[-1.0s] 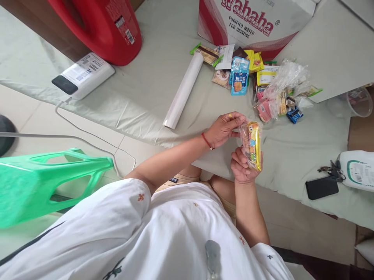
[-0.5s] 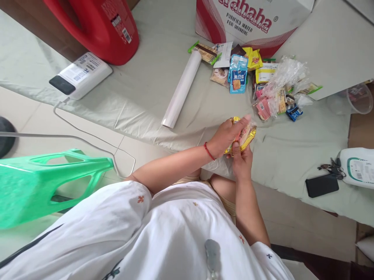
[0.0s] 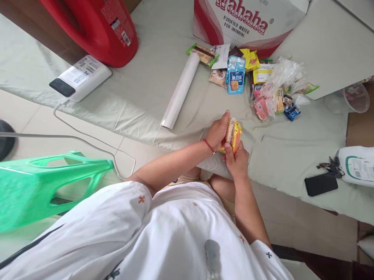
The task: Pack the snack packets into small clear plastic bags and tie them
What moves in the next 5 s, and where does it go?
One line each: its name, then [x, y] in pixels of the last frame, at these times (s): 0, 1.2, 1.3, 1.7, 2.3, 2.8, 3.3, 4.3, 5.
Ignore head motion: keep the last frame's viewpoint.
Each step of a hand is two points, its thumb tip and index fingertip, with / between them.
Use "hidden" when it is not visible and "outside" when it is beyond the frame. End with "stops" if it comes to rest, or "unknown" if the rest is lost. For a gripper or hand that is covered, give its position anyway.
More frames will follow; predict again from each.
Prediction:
clear plastic bag with yellow snack packet: [234, 135] [216, 133] [215, 134] [215, 135] [228, 132] [233, 129] [230, 133] stops
pink snack packet: hidden [222, 132] [222, 133] [221, 130] [234, 128] [239, 126] [236, 131] [263, 125] [262, 125]
left hand: [231, 107]/[230, 125] [217, 100]/[218, 122] [218, 101]/[219, 122] [223, 106]/[231, 121] [231, 107]/[241, 114] [233, 104]/[243, 107] [230, 129]/[246, 115] [239, 121]/[238, 111] [238, 124]/[238, 112]
right hand: [225, 143]/[228, 146] [232, 150]/[234, 135] [232, 148]/[234, 138] [225, 146]/[222, 143] [233, 155]/[229, 150] [239, 128]/[242, 124] unknown

